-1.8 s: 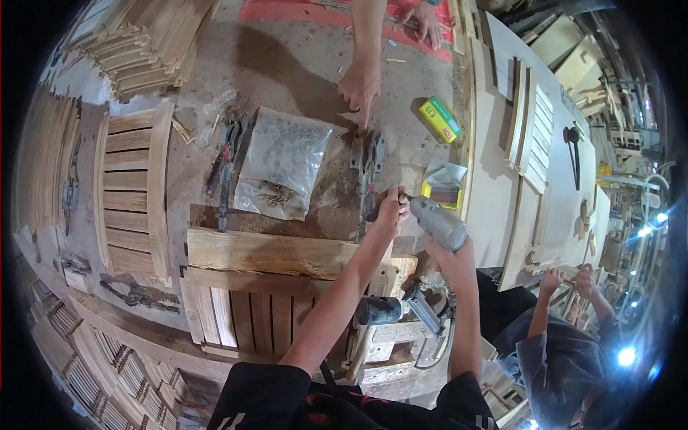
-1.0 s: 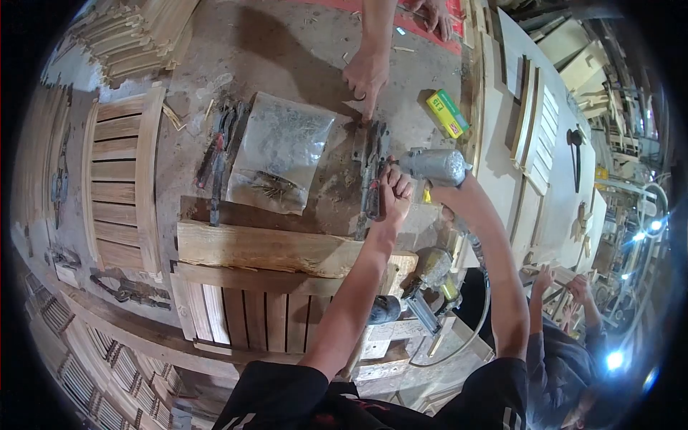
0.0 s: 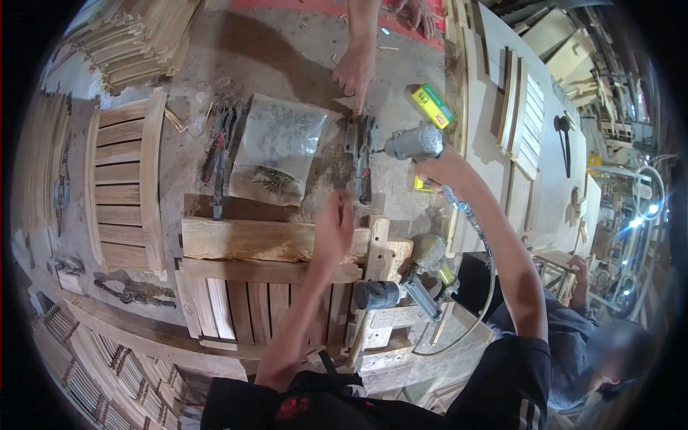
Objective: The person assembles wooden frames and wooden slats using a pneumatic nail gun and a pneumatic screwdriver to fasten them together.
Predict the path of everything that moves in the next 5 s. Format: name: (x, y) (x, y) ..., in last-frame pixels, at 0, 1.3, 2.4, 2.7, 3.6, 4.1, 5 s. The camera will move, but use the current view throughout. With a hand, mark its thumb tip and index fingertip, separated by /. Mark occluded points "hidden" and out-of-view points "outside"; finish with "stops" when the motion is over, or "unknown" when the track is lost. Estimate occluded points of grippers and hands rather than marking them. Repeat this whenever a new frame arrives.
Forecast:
grey pneumatic screwdriver: (417, 144) (410, 145) (411, 145) (411, 145) (450, 181) (425, 158) (410, 143)
left hand: (354, 207)/(357, 201) (361, 198)/(377, 185) (358, 206)/(356, 206) (378, 213)/(379, 224) (386, 152)/(397, 156) (376, 149)/(380, 144) (370, 198)/(372, 207)
right hand: (420, 169)/(426, 168) (414, 169)/(419, 165) (416, 173)/(424, 176) (416, 174)/(421, 176) (447, 209)/(446, 195) (423, 183)/(424, 169) (412, 168)/(417, 162)

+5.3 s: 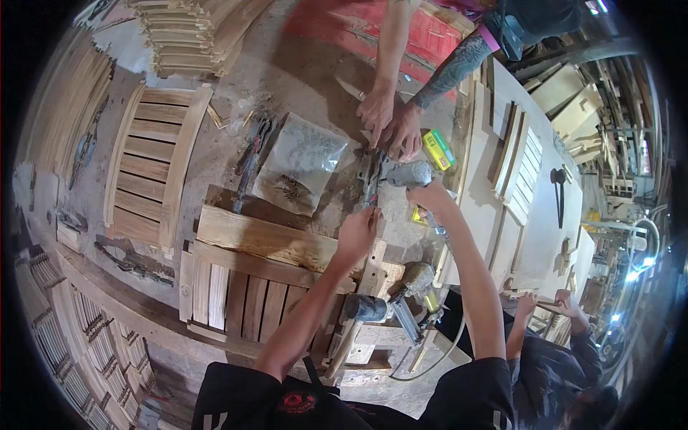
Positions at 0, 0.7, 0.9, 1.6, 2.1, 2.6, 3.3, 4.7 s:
grey pneumatic screwdriver: (411, 175) (418, 189) (417, 187) (414, 176) (411, 177) (403, 210) (391, 189) (388, 168)
left hand: (376, 213)/(373, 217) (375, 212)/(373, 216) (375, 211)/(373, 215) (377, 215)/(377, 214) (370, 214)/(377, 215) (352, 179)/(362, 189) (361, 173)/(370, 171) (327, 224)/(336, 235)
right hand: (411, 196)/(415, 193) (414, 208)/(419, 202) (412, 207)/(417, 197) (413, 193)/(413, 190) (411, 198)/(412, 202) (393, 234)/(398, 221) (385, 208)/(390, 205) (386, 195)/(388, 188)

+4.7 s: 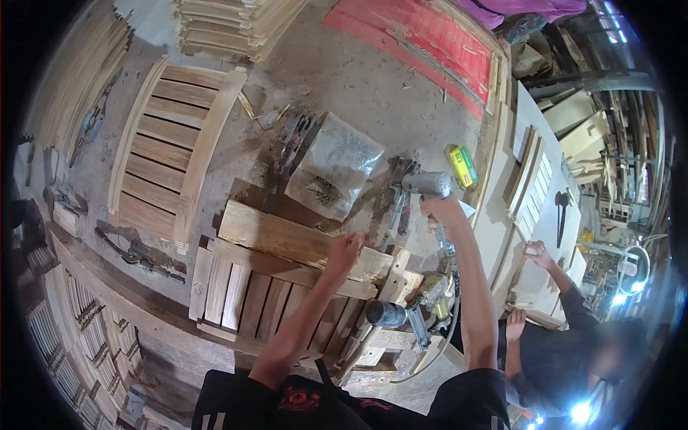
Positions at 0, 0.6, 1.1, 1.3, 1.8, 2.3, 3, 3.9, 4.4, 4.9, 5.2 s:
grey pneumatic screwdriver: (429, 185) (433, 201) (430, 213) (429, 206) (435, 185) (432, 188) (435, 189) (445, 184) (440, 165) (443, 161) (442, 160)
left hand: (361, 232)/(369, 244) (381, 190)/(391, 198) (394, 190)/(403, 192) (396, 184)/(404, 186) (376, 207)/(385, 214) (350, 243)/(351, 243) (376, 224)/(376, 234) (404, 161)/(409, 167) (401, 165)/(401, 168) (367, 219)/(373, 220) (365, 227)/(367, 232)
right hand: (425, 210)/(426, 204) (425, 226)/(427, 214) (422, 234)/(427, 226) (420, 225)/(426, 221) (430, 211)/(431, 204) (425, 213)/(428, 206) (428, 214)/(431, 210) (437, 203)/(439, 196) (434, 186)/(436, 180) (438, 183)/(442, 181) (437, 183)/(441, 183)

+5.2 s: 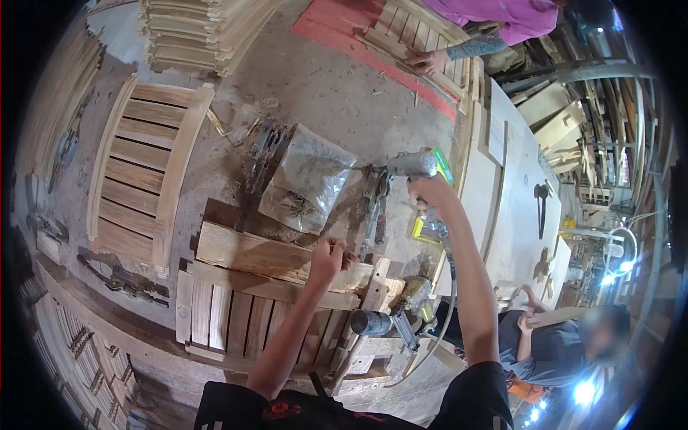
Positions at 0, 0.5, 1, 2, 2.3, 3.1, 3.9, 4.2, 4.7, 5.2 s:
grey pneumatic screwdriver: (415, 166) (410, 167) (409, 166) (413, 175) (419, 199) (413, 175) (405, 165) (406, 169) (462, 241) (461, 224)
left hand: (341, 239)/(344, 244) (353, 218)/(354, 226) (364, 202)/(365, 211) (364, 179)/(367, 187) (374, 175)/(377, 181) (373, 172)/(382, 171) (327, 271)/(334, 266) (311, 276)/(314, 277) (384, 228)/(389, 228) (412, 193)/(416, 199)
right hand: (411, 189)/(416, 189) (406, 189)/(412, 189) (405, 188)/(410, 188) (407, 196)/(408, 191) (411, 221)/(411, 212) (410, 197)/(411, 190) (403, 189)/(410, 190) (402, 193)/(406, 195) (451, 269)/(451, 251) (452, 245)/(453, 227)

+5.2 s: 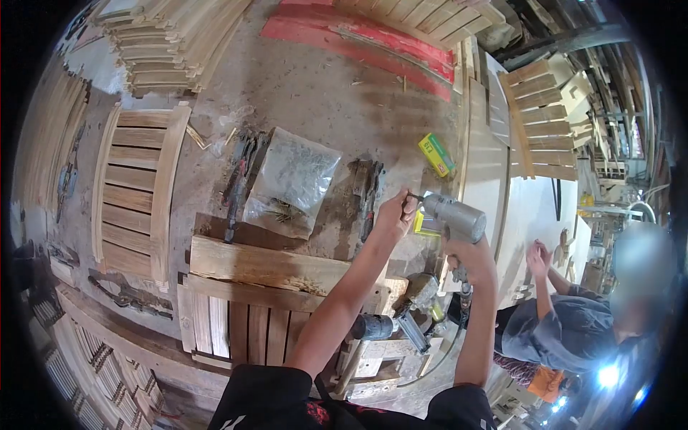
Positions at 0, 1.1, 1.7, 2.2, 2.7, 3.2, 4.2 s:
grey pneumatic screwdriver: (456, 216) (426, 167) (425, 166) (422, 165) (421, 164) (420, 164) (451, 207)
left hand: (404, 186)/(409, 191) (375, 225)/(380, 222) (290, 219)/(283, 213) (286, 206)/(282, 200) (331, 243)/(334, 248) (380, 245)/(381, 255) (396, 182)/(403, 187)
right hand: (446, 242)/(448, 220) (424, 192)/(424, 188) (424, 193)/(431, 194) (422, 190)/(430, 193) (422, 191)/(429, 195) (421, 191)/(425, 196) (446, 229)/(446, 215)

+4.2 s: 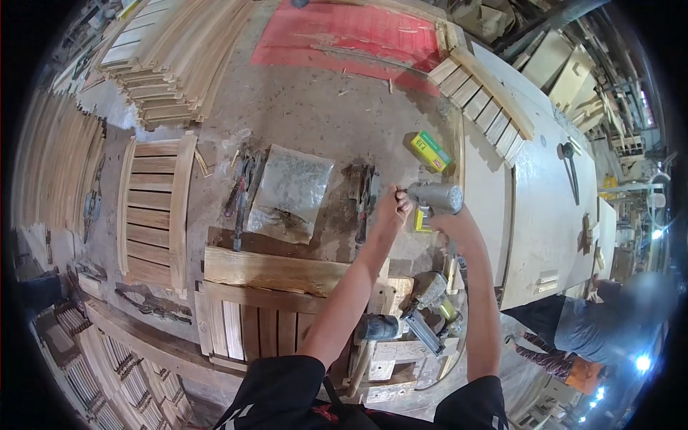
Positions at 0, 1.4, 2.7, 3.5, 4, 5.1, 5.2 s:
grey pneumatic screwdriver: (437, 198) (403, 165) (412, 163) (403, 150) (430, 185) (439, 392) (438, 397)
left hand: (390, 182)/(397, 186) (369, 217)/(358, 212) (369, 219)/(358, 208) (371, 218)/(361, 211) (367, 205)/(358, 203) (338, 409)/(331, 398) (341, 413)/(333, 398)
right hand: (434, 221)/(435, 206) (406, 189)/(412, 194) (410, 186)/(415, 189) (412, 179)/(410, 181) (423, 211)/(424, 205) (419, 408)/(429, 396) (416, 412)/(426, 400)

